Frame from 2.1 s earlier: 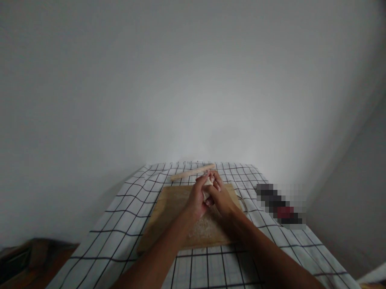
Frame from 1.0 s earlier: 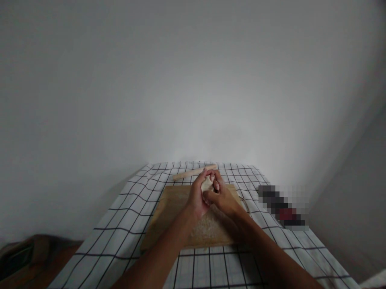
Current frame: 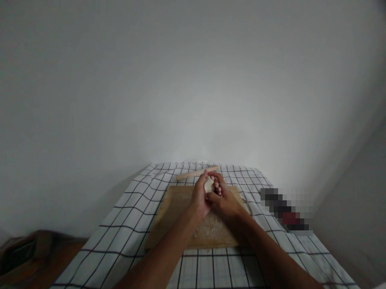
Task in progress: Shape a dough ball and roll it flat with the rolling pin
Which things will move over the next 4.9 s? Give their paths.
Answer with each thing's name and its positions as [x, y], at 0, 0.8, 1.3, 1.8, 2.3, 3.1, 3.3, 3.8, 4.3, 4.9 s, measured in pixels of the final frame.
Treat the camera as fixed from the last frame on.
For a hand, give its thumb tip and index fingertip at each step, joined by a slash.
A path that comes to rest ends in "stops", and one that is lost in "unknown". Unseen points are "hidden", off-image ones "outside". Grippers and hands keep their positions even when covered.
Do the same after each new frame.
white piece of dough: [209, 186] [214, 177] [217, 182] [221, 196] [219, 198] [218, 199] [218, 200] [219, 206] [212, 198] [210, 203]
left hand: [208, 170]/[214, 182] [211, 173]/[216, 175] [216, 174]/[219, 185] [219, 187]/[221, 189] [225, 206]/[225, 188] [221, 207]/[221, 192] [223, 212]/[224, 197] [222, 212]/[229, 202] [217, 188]/[216, 191] [213, 193]/[211, 193]
right hand: [210, 196]/[208, 175] [222, 174]/[218, 172] [222, 175]/[216, 174] [229, 171]/[216, 173] [233, 170]/[219, 169] [231, 171]/[219, 172] stops

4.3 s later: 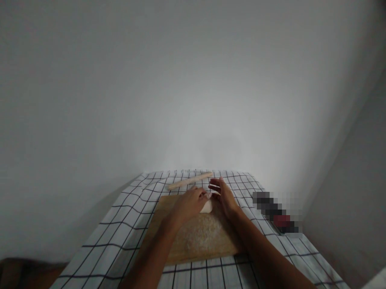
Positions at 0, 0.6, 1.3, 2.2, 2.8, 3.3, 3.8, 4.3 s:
white piece of dough: [206, 206] [204, 211] [205, 219] [204, 216] [204, 214] [206, 215] [207, 216] [202, 214]
left hand: [211, 195]/[210, 199] [207, 201]/[204, 201] [212, 192]/[218, 189] [218, 201]/[223, 200] [213, 216]/[219, 210] [212, 209]/[223, 200] [212, 216]/[222, 205] [181, 185]/[182, 182]

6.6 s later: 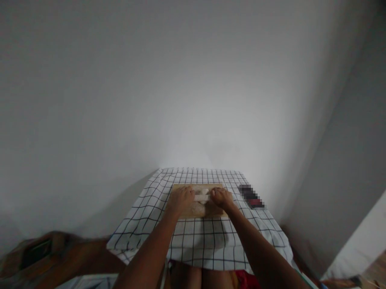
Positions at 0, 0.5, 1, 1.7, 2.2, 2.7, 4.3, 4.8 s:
wooden rolling pin: [201, 197] [201, 202] [201, 204] [201, 207] [199, 204] [202, 194] [205, 201] [204, 205]
left hand: [193, 195]/[193, 194] [192, 199]/[193, 200] [191, 200]/[193, 200] stops

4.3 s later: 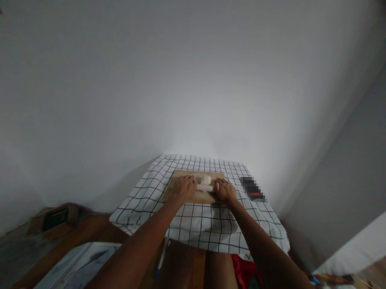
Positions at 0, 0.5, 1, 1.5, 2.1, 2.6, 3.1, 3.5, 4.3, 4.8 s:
wooden rolling pin: [204, 188] [203, 192] [202, 194] [205, 184] [205, 183] [202, 185] [198, 184] [197, 187] [196, 194] [199, 179]
left hand: [195, 181]/[195, 181] [194, 185]/[196, 185] [192, 188]/[195, 188] [197, 174]/[196, 178] [200, 174]/[204, 173] [204, 173]/[208, 171] [197, 173]/[202, 170] [191, 177]/[196, 173] [187, 187]/[191, 182] unknown
right hand: [217, 184]/[215, 183] [216, 186]/[214, 186] [214, 193]/[212, 191] [212, 188]/[213, 185] [215, 180]/[213, 182] [205, 186]/[206, 179] [205, 187]/[207, 176] [208, 184]/[211, 177] [210, 188]/[210, 191] [207, 168]/[208, 170]

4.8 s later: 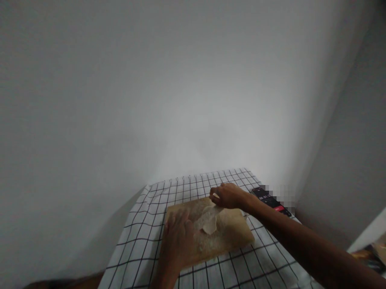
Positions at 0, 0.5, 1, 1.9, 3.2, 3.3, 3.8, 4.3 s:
white piece of dough: [209, 220] [209, 220] [211, 218] [212, 220] [213, 217] [214, 219] [212, 216] [238, 264]
wooden rolling pin: [205, 217] [209, 221] [213, 227] [209, 218] [217, 228] [217, 232] [218, 231] [217, 235]
right hand: [212, 196]/[213, 196] [215, 198]/[209, 192] [228, 212]/[221, 204] [218, 198]/[226, 205] [234, 217]/[226, 212] [231, 225]/[227, 216] [228, 236]/[235, 226] [228, 237]/[233, 229]

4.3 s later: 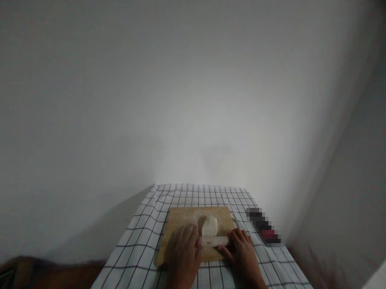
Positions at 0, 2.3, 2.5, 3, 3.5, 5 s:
white piece of dough: [209, 227] [209, 227] [209, 227] [209, 227] [209, 227] [225, 270]
wooden rolling pin: [213, 241] hidden hidden outside outside outside

